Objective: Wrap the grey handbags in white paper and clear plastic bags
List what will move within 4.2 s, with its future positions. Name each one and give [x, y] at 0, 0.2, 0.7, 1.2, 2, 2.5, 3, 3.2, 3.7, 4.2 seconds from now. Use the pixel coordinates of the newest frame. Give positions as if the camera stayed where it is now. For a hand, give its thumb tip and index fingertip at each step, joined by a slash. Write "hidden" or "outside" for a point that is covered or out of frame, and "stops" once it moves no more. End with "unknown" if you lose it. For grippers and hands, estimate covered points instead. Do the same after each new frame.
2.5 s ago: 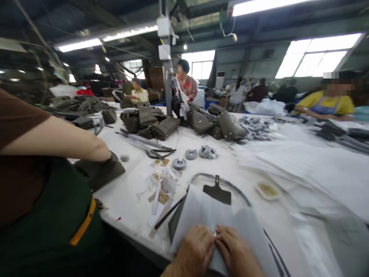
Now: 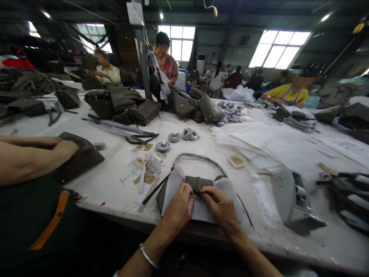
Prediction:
left hand: [189, 200]/[193, 196] [190, 200]/[194, 197] [190, 195]/[194, 189] [194, 188]/[194, 189] [195, 181]/[190, 181] [193, 179]/[190, 180] [185, 178]/[187, 179] [178, 178]/[185, 174] [188, 188]/[194, 193] [198, 224]/[205, 211]
right hand: [205, 193]/[201, 191] [207, 185]/[208, 187] [199, 201]/[196, 193] unknown

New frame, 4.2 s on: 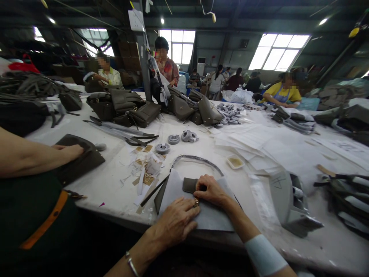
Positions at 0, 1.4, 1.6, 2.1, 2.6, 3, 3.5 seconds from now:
grey handbag with gold clasp: [195, 200] [197, 196] [196, 190] stops
thin white wrapping paper sheet: [196, 205] [197, 198] [196, 192] stops
left hand: [195, 224]/[203, 212] [188, 210]/[197, 198] [182, 202]/[184, 188] [177, 199]/[181, 183] [188, 201]/[198, 191] [181, 198]/[195, 190] [190, 203]/[198, 194]
right hand: [196, 193]/[198, 194] [215, 215]/[203, 195] [217, 208]/[204, 190] [212, 209]/[202, 190] [215, 206]/[202, 191] [217, 205]/[203, 191] [230, 208]/[212, 193]

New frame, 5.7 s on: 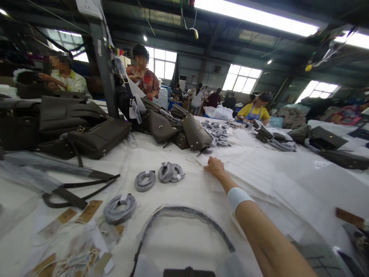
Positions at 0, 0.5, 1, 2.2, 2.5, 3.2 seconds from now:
white rectangular foam pad: [212, 162] outside outside outside outside outside
right hand: [207, 168]/[208, 164] outside outside outside outside outside

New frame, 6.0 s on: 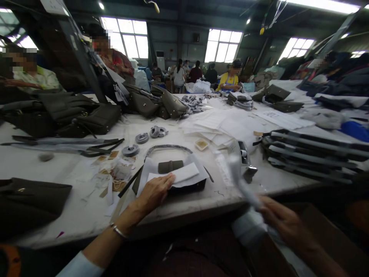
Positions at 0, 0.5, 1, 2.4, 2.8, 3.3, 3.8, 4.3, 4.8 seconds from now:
wrapped shoulder strap: [244, 187] [178, 192] [174, 193] hidden hidden hidden hidden hidden hidden
left hand: [162, 189]/[175, 178] [166, 187]/[175, 179] [167, 189]/[176, 178] [169, 188]/[177, 178] [170, 188]/[177, 179] [169, 185]/[177, 175] [169, 187]/[177, 179] stops
right hand: [254, 213]/[241, 199] [184, 191]/[179, 191] [181, 189]/[173, 177] [183, 185]/[175, 177] [182, 186]/[176, 177] [182, 183]/[177, 173] [180, 183]/[179, 183] [198, 147]/[200, 142] [213, 147]/[213, 148]

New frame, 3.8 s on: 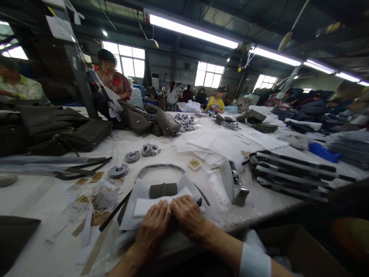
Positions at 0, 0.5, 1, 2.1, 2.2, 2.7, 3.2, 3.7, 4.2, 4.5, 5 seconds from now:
thin white wrapping paper sheet: [163, 204] [162, 203] [161, 205] [162, 207] [162, 207] [163, 206] [163, 205] [162, 206] [162, 208] [162, 206] [155, 200]
white rectangular foam pad: [163, 205] [163, 203] [163, 203] [164, 205] [164, 205] [165, 205] [163, 204] [163, 205] [164, 206] [163, 206] [156, 201]
clear plastic strip: hidden hidden [219, 185] [201, 262] [199, 273] [188, 217] [186, 203] [186, 202] [188, 205] [187, 204] [181, 207]
left hand: [161, 216]/[170, 205] [160, 217]/[172, 206] [161, 218]/[173, 206] [166, 218]/[175, 207] [166, 219]/[175, 208] [176, 217]/[177, 213] [171, 219]/[183, 204] [171, 219]/[181, 202] [174, 216]/[184, 203] [177, 213]/[181, 203] [166, 212]/[175, 200]
right hand: [173, 210]/[173, 210] [192, 167]/[193, 162] [207, 167]/[206, 168] unknown

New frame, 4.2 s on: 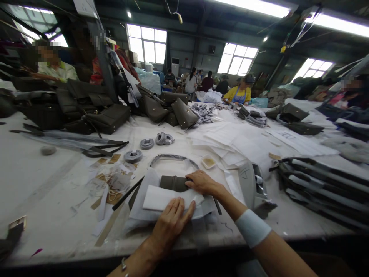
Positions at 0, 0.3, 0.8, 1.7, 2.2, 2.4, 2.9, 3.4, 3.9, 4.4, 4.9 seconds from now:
grey handbag with gold clasp: [173, 197] [172, 196] [168, 195] [164, 190] [167, 196] [168, 197] [171, 197] [171, 195] stops
thin white wrapping paper sheet: [172, 202] [172, 199] [165, 193] [159, 188] [163, 195] [164, 196] [169, 198] stops
white rectangular foam pad: [174, 200] [173, 199] [166, 194] [159, 189] [164, 196] [165, 197] [169, 198] stops
clear plastic strip: [199, 204] [197, 202] [192, 207] [187, 198] [193, 214] [196, 218] [184, 252] [177, 256] [179, 240] stops
left hand: [184, 214]/[195, 202] [186, 210]/[192, 200] [176, 209]/[186, 197] [165, 204]/[180, 193] [174, 212]/[187, 200] [176, 214]/[188, 202] [178, 218]/[189, 207] [180, 214]/[191, 206] [184, 215]/[191, 206] stops
right hand: [187, 183]/[186, 178] [185, 179]/[185, 180] [214, 167]/[210, 171] [192, 179]/[191, 177] [194, 220]/[197, 218] [193, 228]/[195, 229] [180, 249]/[187, 259] [211, 192]/[212, 198] [189, 161]/[190, 160] [190, 166]/[193, 165] [188, 169]/[190, 168]

